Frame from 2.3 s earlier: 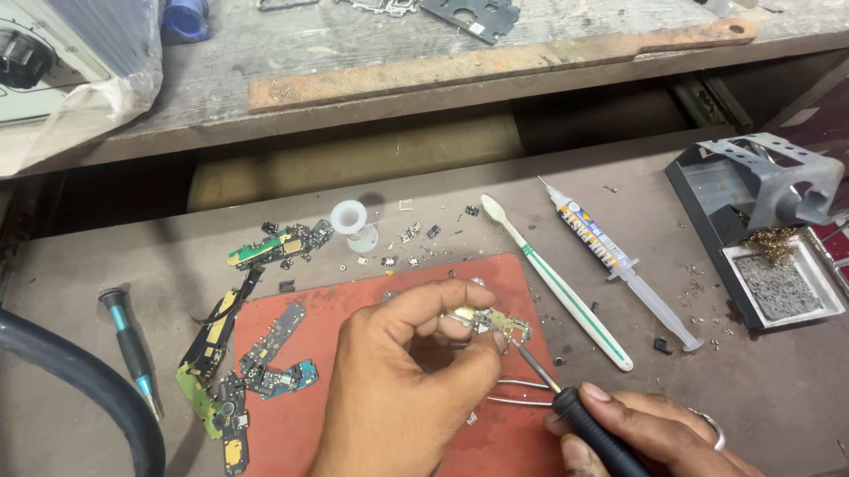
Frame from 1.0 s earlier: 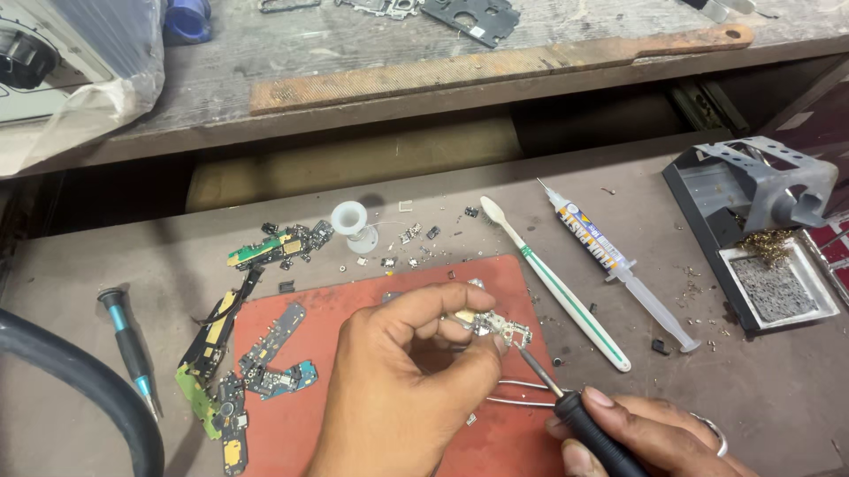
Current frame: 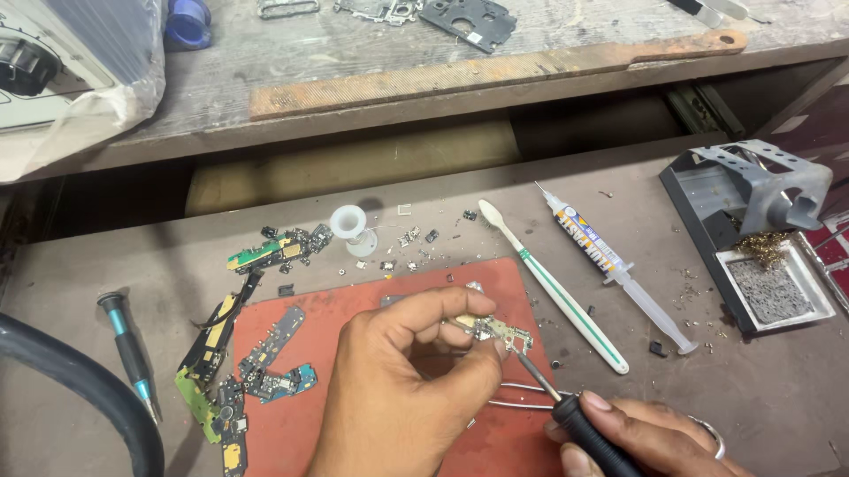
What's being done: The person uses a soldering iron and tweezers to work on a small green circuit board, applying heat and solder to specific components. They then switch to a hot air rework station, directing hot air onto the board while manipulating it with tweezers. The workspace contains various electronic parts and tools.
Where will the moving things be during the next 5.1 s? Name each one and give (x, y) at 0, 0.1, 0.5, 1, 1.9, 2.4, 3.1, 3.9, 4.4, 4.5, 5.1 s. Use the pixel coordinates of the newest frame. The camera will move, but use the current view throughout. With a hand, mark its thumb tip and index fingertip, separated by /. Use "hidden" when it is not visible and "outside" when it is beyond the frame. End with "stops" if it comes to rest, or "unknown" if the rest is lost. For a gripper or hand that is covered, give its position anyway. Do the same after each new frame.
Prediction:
small green circuit board: (496, 330) (497, 329) (496, 329) (495, 329) (496, 329) (530, 353) (528, 347) (522, 345) (526, 350) (526, 350) (495, 337)
soldering iron with black and blue handle: (592, 437) (592, 437) (588, 441) (588, 441) (607, 436) (641, 364) (646, 361) (638, 363) (633, 365) (632, 361) (649, 373)
left hand: (489, 351)/(492, 307) (489, 355)/(493, 319) (489, 356)/(494, 312) (489, 353)/(493, 313) (486, 355)/(491, 311) (518, 380)/(527, 334) (518, 374)/(530, 314) (516, 375)/(517, 321) (523, 377)/(524, 323) (516, 384)/(520, 328) (488, 365)/(491, 316)
right hand: (567, 436)/(587, 396) (566, 433)/(589, 395) (566, 442)/(591, 405) (565, 444)/(590, 404) (578, 440)/(605, 402) (586, 368)/(600, 333) (582, 367)/(608, 332) (574, 378)/(601, 332) (570, 373)/(598, 336) (572, 369)/(600, 327) (619, 351)/(606, 318)

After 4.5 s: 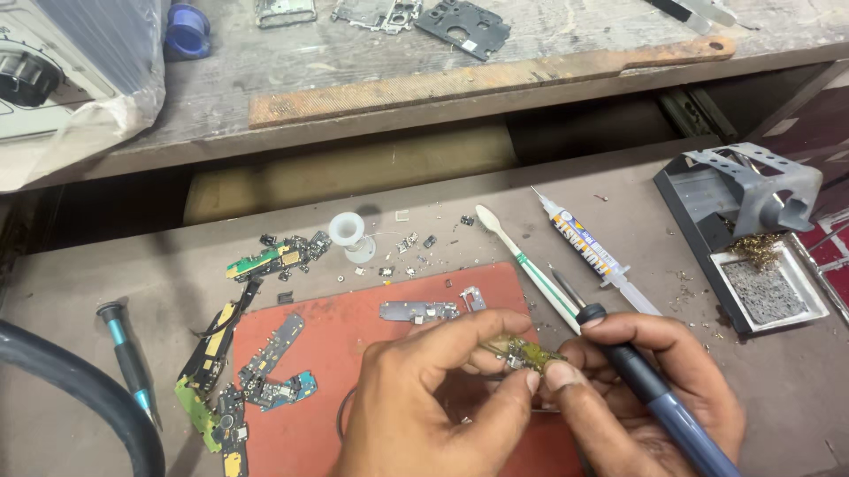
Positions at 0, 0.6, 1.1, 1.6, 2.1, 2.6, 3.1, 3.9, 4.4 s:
small green circuit board: (524, 352) (493, 340) (478, 331) stops
soldering iron with black and blue handle: (629, 362) (645, 374) (613, 404) (588, 431) (578, 441) stops
left hand: (514, 385)/(518, 330) (486, 367)/(489, 319) (468, 352)/(474, 324) (475, 347)/(479, 314) stops
right hand: (570, 370)/(597, 329) (616, 352)/(602, 320) (590, 396)/(599, 365) (559, 416)/(580, 398) (546, 426)/(571, 401) (540, 427)/(564, 399) (538, 429)/(564, 401) (540, 436)/(568, 405) (543, 431)/(570, 406)

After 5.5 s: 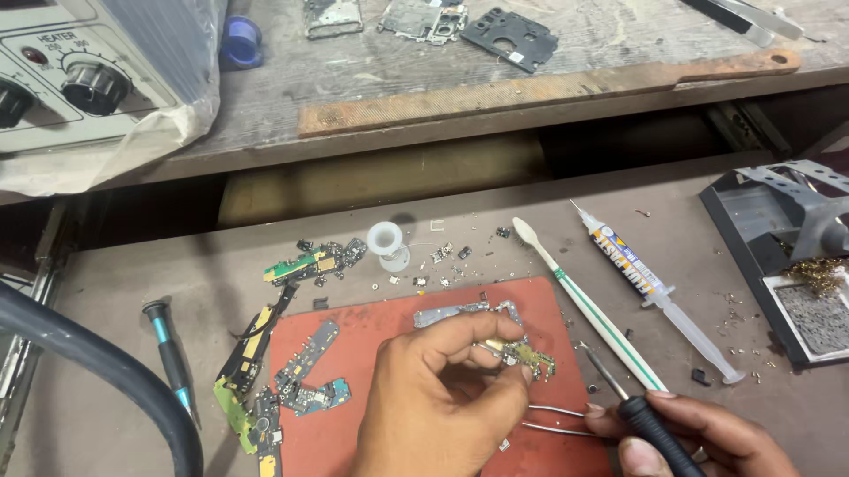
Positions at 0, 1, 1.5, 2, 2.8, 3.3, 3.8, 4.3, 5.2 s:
small green circuit board: (520, 354) (533, 363) (545, 353) stops
soldering iron with black and blue handle: (659, 441) (649, 393) (660, 384) (661, 383) (660, 379) stops
left hand: (516, 378)/(522, 341) (538, 399)/(543, 311) (531, 410)/(529, 294) (532, 387)/(525, 301) (554, 399)/(521, 294) (537, 385)/(513, 299) (538, 374)/(515, 311) (528, 368)/(504, 310) (533, 377)/(510, 298)
right hand: (637, 439)/(656, 400) (590, 385)/(599, 349) (601, 376)/(618, 345) (601, 376)/(619, 344) (600, 375)/(617, 343) (600, 377)/(616, 342) (597, 375)/(615, 340) stops

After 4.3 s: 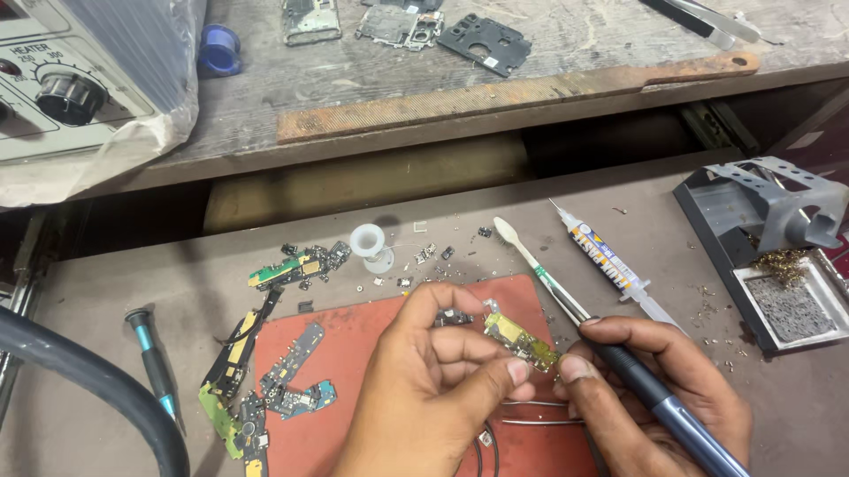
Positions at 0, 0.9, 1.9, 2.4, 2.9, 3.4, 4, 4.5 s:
left hand: (508, 362)/(484, 305) (512, 370)/(490, 293) (509, 368)/(491, 292) (505, 371)/(490, 296) (505, 370)/(511, 309) (514, 368)/(514, 322) stops

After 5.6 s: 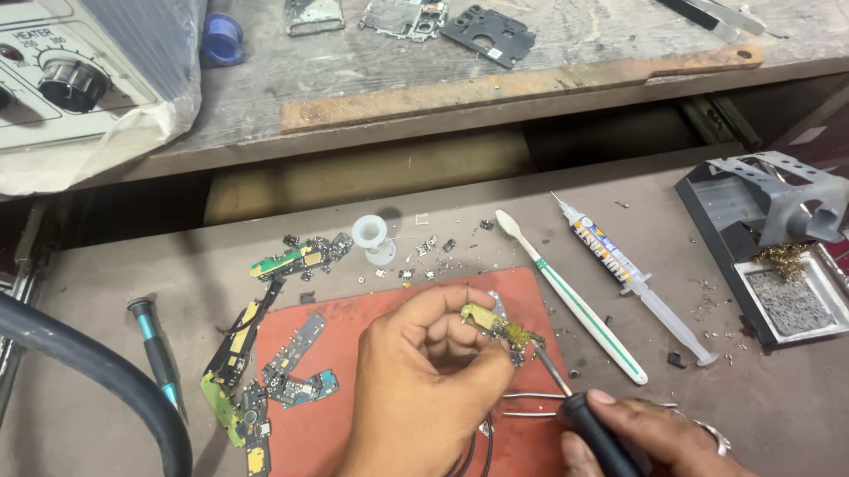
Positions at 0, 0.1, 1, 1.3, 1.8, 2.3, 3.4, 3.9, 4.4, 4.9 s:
soldering iron with black and blue handle: (598, 439) (592, 444) hidden hidden hidden hidden (560, 446) (568, 447) (562, 449) (569, 447)

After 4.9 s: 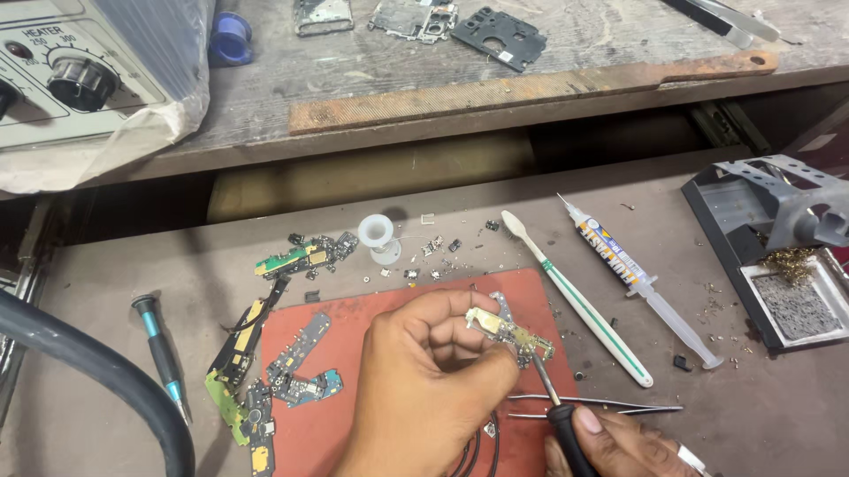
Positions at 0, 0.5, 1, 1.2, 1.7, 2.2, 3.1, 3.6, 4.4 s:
small green circuit board: (509, 333) (509, 333) (509, 336) (515, 338) (533, 339) (533, 340) (532, 345) (531, 341) (534, 336)
soldering iron with black and blue handle: (570, 447) (566, 449) (593, 447) (664, 430) (644, 365) stops
left hand: (505, 352)/(502, 318) (506, 354)/(503, 318) (506, 355)/(503, 321) (507, 360)/(504, 319) (526, 371)/(520, 304) (526, 372)/(518, 301) (526, 374)/(522, 306) (525, 370)/(521, 304) (533, 363)/(542, 310)
right hand: (574, 420)/(565, 425) (575, 420)/(563, 428) (604, 418)/(590, 425) (632, 425)/(648, 378) (583, 359)/(604, 326) (586, 366)/(607, 330) (588, 370)/(611, 332) (589, 368)/(611, 331) (588, 360)/(607, 324)

